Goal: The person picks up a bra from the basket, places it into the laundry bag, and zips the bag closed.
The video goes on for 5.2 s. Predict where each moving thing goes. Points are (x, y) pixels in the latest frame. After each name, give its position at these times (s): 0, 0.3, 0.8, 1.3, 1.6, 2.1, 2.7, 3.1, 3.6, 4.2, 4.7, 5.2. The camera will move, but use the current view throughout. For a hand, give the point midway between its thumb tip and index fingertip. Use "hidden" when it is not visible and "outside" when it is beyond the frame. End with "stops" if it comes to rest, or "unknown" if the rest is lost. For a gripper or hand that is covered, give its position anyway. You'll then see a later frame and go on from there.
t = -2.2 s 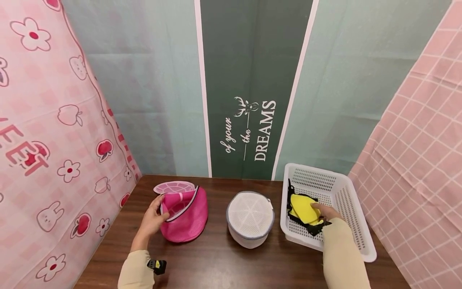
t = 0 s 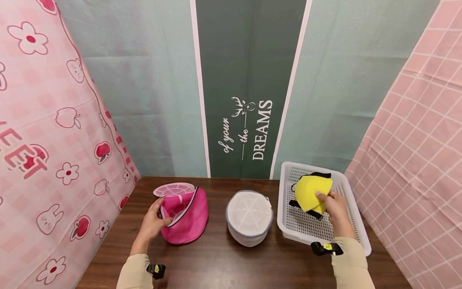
yellow and black bra: (312, 193) (311, 190) (303, 186) (295, 181) (286, 180) (270, 178) (249, 178) (234, 182) (222, 186) (209, 193) (204, 194) (202, 197)
pink mesh laundry bag: (185, 217) (186, 217) (187, 217) (188, 216) (189, 217) (189, 217) (189, 217) (189, 217) (190, 217) (191, 225) stops
left hand: (169, 211) (170, 211) (171, 211) (174, 211) (175, 211) (176, 212) (177, 212) (178, 212) (180, 213) (182, 213) stops
right hand: (326, 192) (326, 190) (316, 186) (307, 183) (298, 182) (282, 179) (262, 180) (248, 181) (236, 184) (221, 189) (215, 188) (210, 192)

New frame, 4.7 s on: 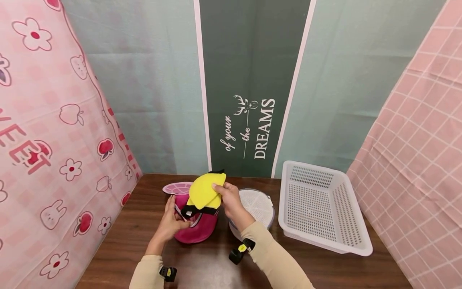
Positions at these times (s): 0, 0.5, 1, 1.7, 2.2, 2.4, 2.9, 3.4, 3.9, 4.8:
yellow and black bra: (206, 192) (204, 195) (200, 195) (196, 196) (189, 197) (189, 198) (186, 204) (188, 209) stops
right hand: (216, 186) (212, 190) (207, 192) (202, 198) (198, 208) (198, 209) (199, 213) (200, 218) (197, 213) (195, 225)

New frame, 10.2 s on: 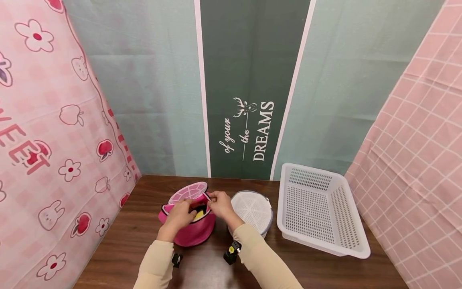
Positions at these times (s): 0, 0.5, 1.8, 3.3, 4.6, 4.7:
left hand: (199, 209) (184, 204) (169, 212) (171, 209) stops
right hand: (212, 202) (212, 203) (213, 203) (212, 194) (218, 193) (219, 194)

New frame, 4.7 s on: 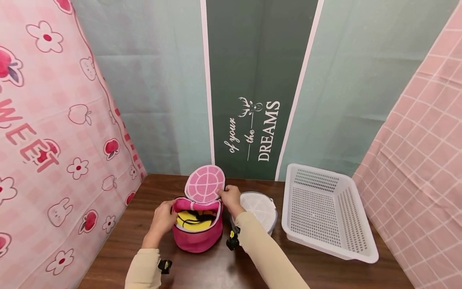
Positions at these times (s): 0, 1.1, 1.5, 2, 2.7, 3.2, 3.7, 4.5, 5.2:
left hand: (178, 208) (178, 208) (178, 208) (176, 207) (177, 202) (176, 206) (178, 207) (177, 208) (185, 194)

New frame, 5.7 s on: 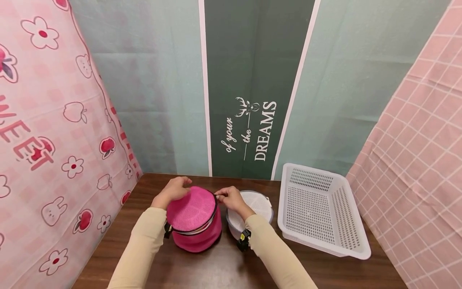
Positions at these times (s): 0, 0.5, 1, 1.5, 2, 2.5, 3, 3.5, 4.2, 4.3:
left hand: (194, 187) (205, 190) (204, 195) (202, 195) (194, 192) (185, 192) (180, 193) (184, 194) (206, 196) (206, 196)

